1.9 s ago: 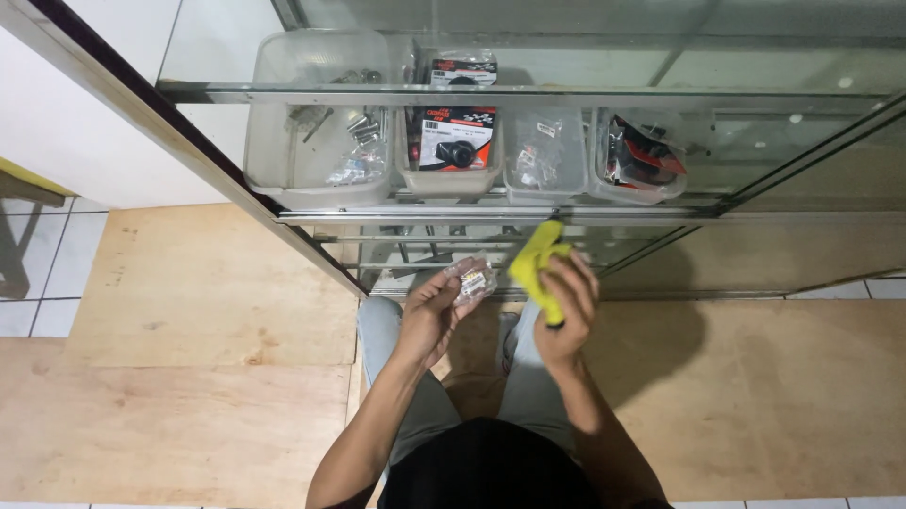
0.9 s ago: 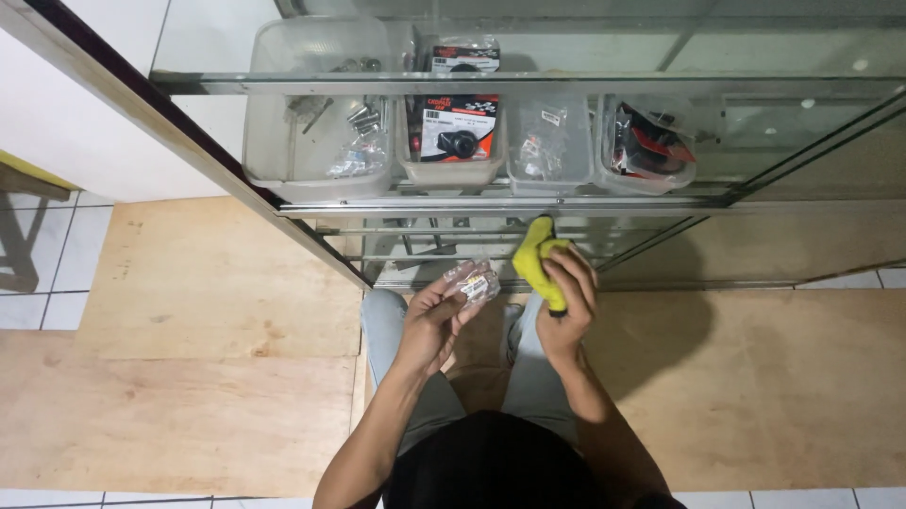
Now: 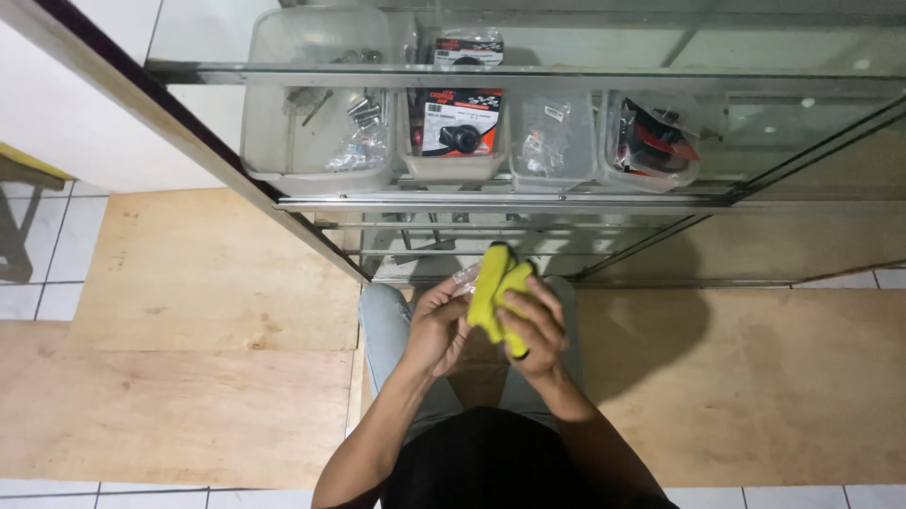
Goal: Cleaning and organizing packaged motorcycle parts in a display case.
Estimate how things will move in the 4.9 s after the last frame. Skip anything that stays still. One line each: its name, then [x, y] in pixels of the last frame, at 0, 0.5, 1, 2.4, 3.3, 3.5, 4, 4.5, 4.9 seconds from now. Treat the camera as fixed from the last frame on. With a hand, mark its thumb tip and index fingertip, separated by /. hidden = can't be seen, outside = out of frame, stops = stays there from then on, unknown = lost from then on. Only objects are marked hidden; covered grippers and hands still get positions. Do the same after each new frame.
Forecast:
yellow cleaning cloth: [497, 294] [485, 301] [485, 300] [536, 265] [486, 305] [526, 273] [490, 303] [486, 343] [520, 297]
small clear plastic parts packet: [467, 279] [456, 281] hidden [473, 300] [474, 294] [474, 293] [460, 308] [461, 315] [462, 321]
left hand: [467, 305]/[474, 273] [465, 309]/[469, 273] [474, 306]/[474, 265] [465, 319]/[469, 278] [469, 311]/[477, 279] [462, 316]/[468, 277] [459, 325]/[469, 289] [455, 339]/[471, 305] [450, 331]/[467, 301]
right hand: [502, 328]/[495, 304] [485, 331]/[480, 313] [487, 320]/[486, 313] [554, 276]/[543, 267] [483, 331]/[481, 318] [541, 283]/[532, 273] [492, 321]/[488, 313] [497, 367]/[486, 360] [542, 328]/[524, 302]

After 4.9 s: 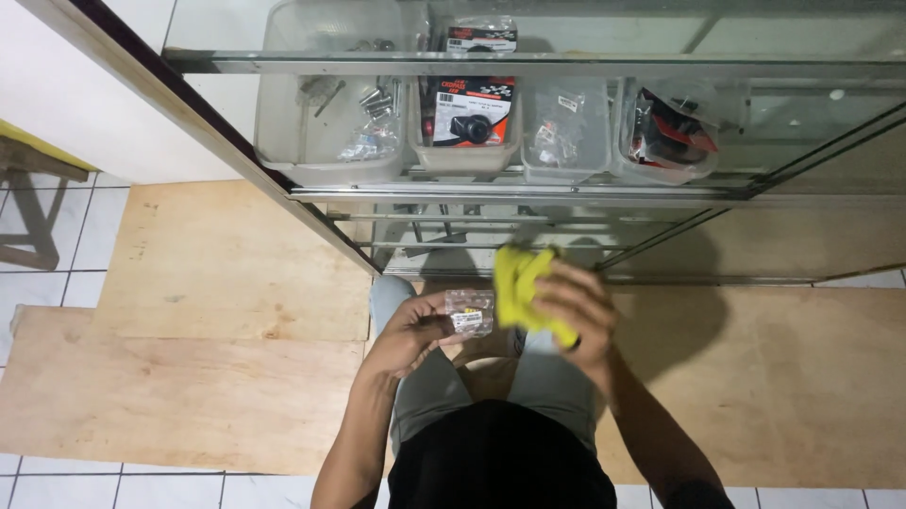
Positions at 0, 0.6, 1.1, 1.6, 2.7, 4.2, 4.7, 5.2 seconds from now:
yellow cleaning cloth: [527, 291] [508, 315] [524, 283] [533, 267] [547, 288] [537, 275] [526, 276] [513, 287]
small clear plastic parts packet: [469, 314] [470, 316] [484, 324] [485, 317] [462, 295] [470, 304] [482, 304] [489, 309]
left hand: [456, 324]/[474, 294] [463, 330]/[480, 305] [472, 338]/[487, 307] [475, 329]/[491, 297] [459, 314]/[459, 270] [471, 328]/[464, 284] [481, 327]/[479, 281] [486, 326]/[488, 282]
right hand: [549, 323]/[531, 297] [526, 348]/[511, 322] [543, 316]/[532, 289] [548, 283]/[537, 272] [562, 316]/[551, 297] [556, 290]/[543, 278] [537, 288]/[530, 275] [520, 295]/[515, 285]

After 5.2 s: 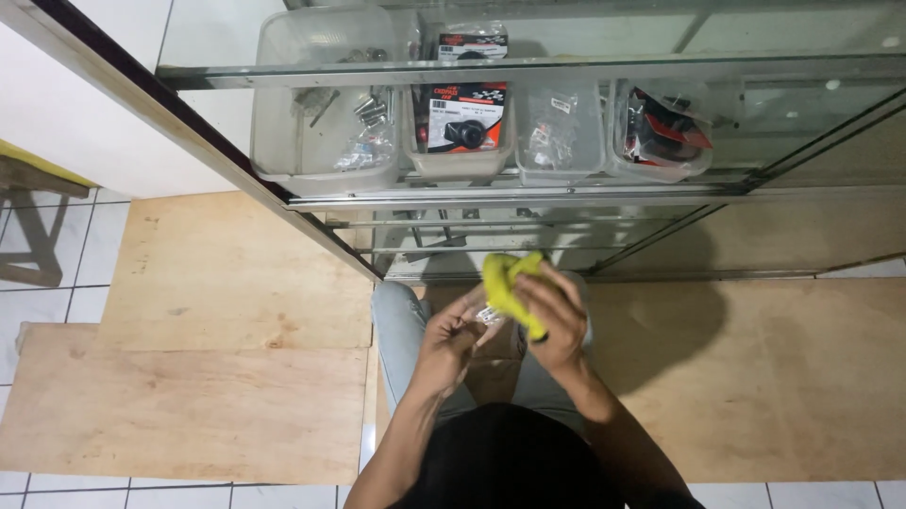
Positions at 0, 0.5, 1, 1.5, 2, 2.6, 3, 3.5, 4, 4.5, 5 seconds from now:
yellow cleaning cloth: [510, 290] [506, 292] [505, 318] [505, 319] [496, 324] [500, 292] [483, 332] [478, 339] [492, 338] [500, 338] [517, 317]
small clear plastic parts packet: [487, 312] [482, 322] [467, 332] [469, 336] [465, 340] [496, 348] [483, 341] [467, 332] [453, 324] [453, 314] [458, 311]
left hand: [484, 329]/[484, 285] [481, 325]/[484, 291] [467, 340]/[478, 311] [474, 353]/[481, 315] [483, 357]/[491, 325] [487, 364]/[501, 331] [488, 361]/[493, 344] [484, 362]/[487, 344] [474, 350]/[479, 307] [466, 333]/[466, 295] [462, 330]/[455, 288]
right hand: [518, 297]/[512, 288] [515, 307]/[512, 295] [534, 352]/[507, 328] [533, 355]/[507, 328] [505, 349]/[498, 337] [507, 306]/[503, 296] [490, 349]/[488, 340] [488, 362]/[483, 352] [523, 382]/[497, 352] [511, 377]/[503, 355] [531, 360]/[525, 331]

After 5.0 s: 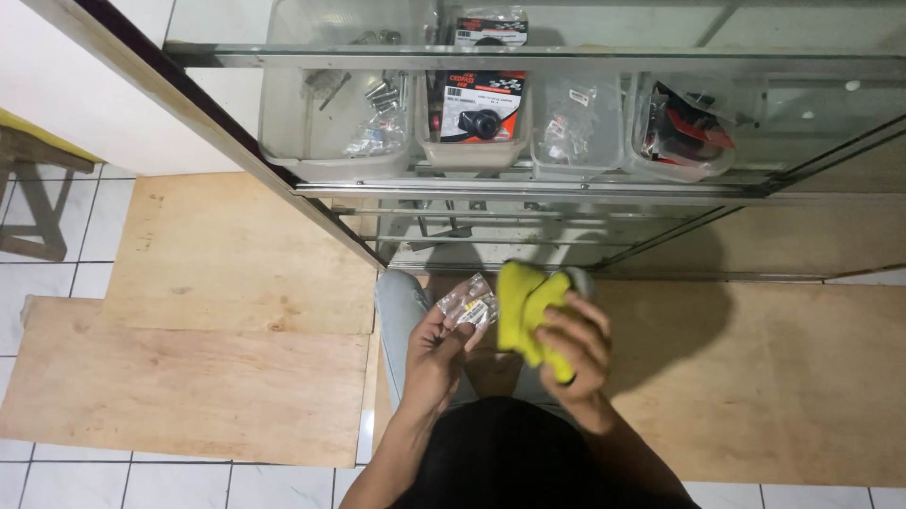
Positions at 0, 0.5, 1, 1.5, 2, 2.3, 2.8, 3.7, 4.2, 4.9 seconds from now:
yellow cleaning cloth: [528, 312] [531, 305] [544, 285] [544, 271] [537, 277] [499, 352] [495, 330] [508, 369] [486, 330] [495, 306]
small clear plastic parts packet: [469, 304] [473, 303] [475, 300] [480, 295] [479, 319] [463, 348] [461, 316] [487, 339] [474, 324] [458, 305]
left hand: [472, 323]/[467, 281] [464, 322]/[466, 281] [457, 303]/[469, 276] [463, 295]/[477, 275] [458, 316]/[473, 303] [472, 330]/[489, 324] [479, 319]/[489, 306] [476, 331]/[495, 329] [459, 313]/[477, 294] [455, 315]/[467, 300]
right hand: [541, 357]/[535, 327] [540, 349]/[539, 317] [554, 298]/[556, 285] [560, 284]/[553, 268] [543, 294]/[534, 280] [506, 381]/[494, 374] [501, 348]/[493, 340] [526, 361]/[501, 339] [472, 362]/[476, 361] [502, 316]/[492, 313]

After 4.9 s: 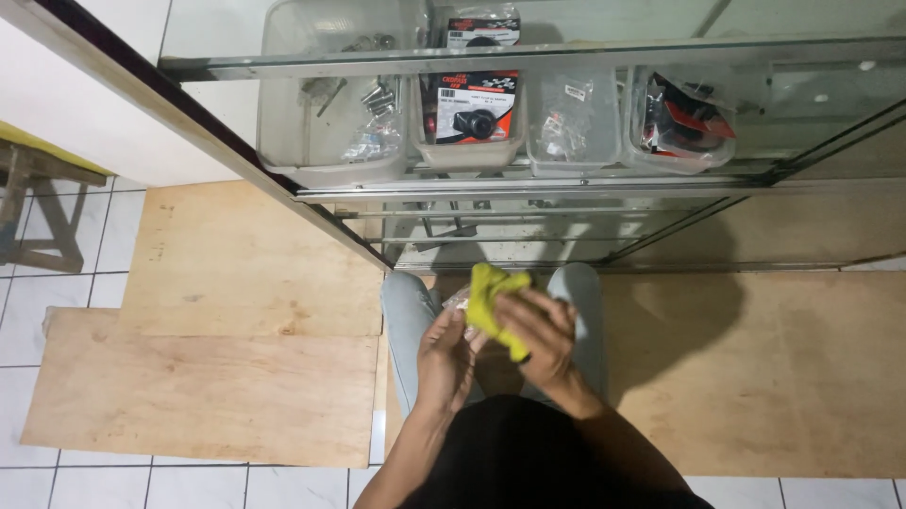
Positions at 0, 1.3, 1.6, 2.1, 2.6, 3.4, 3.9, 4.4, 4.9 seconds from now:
yellow cleaning cloth: [497, 304] [541, 270] [494, 308] [486, 321] [491, 316] [529, 270] [519, 276] [512, 291] [517, 332]
small clear plastic parts packet: [460, 304] [483, 311] [471, 307] [453, 301] [457, 299] [480, 307] [485, 310] [476, 309] [479, 340]
left hand: [458, 314]/[469, 299] [483, 327]/[481, 297] [487, 332]/[483, 297] [470, 328]/[471, 297] [467, 332]/[468, 297] [478, 330]/[477, 289] [482, 331]/[481, 292] [475, 330]/[479, 291] [478, 352]/[490, 314]
right hand: [504, 314]/[494, 311] [561, 278]/[548, 267] [501, 325]/[491, 318] [486, 347]/[479, 336] [491, 348]/[483, 337] [544, 278]/[532, 268] [532, 276]/[524, 272] [529, 306]/[521, 294] [544, 366]/[524, 352]

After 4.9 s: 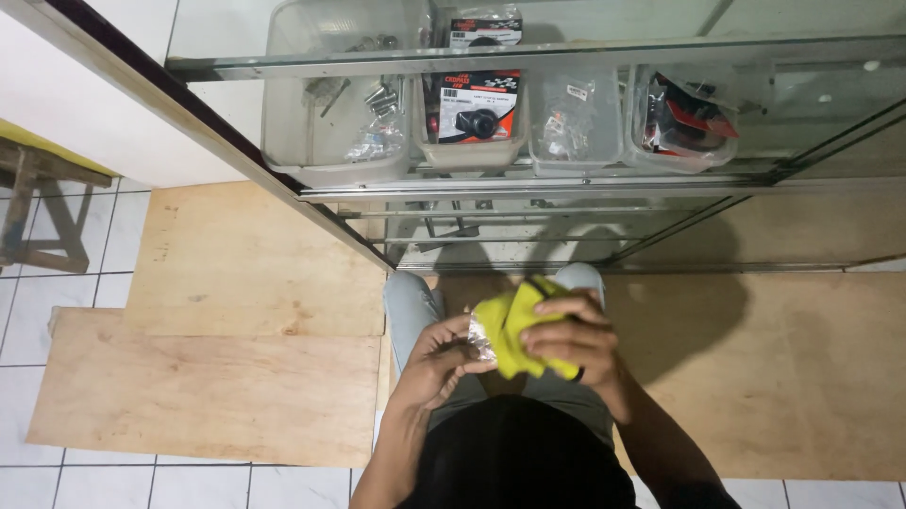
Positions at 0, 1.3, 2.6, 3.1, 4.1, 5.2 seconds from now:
yellow cleaning cloth: [517, 329] [534, 277] [490, 331] [498, 317] [525, 296] [478, 324]
small clear plastic parts packet: [480, 338] [500, 338] [458, 306] [457, 308] [474, 307] hidden
left hand: [478, 350]/[490, 312] [487, 348]/[501, 316] [472, 333]/[475, 295] [472, 340]/[467, 291] [475, 336]/[477, 291] [469, 334]/[471, 313]
right hand: [544, 363]/[524, 350] [556, 271]/[540, 270] [477, 365]/[480, 356] [492, 344]/[503, 331] [536, 312]/[532, 308] [473, 354]/[473, 343]

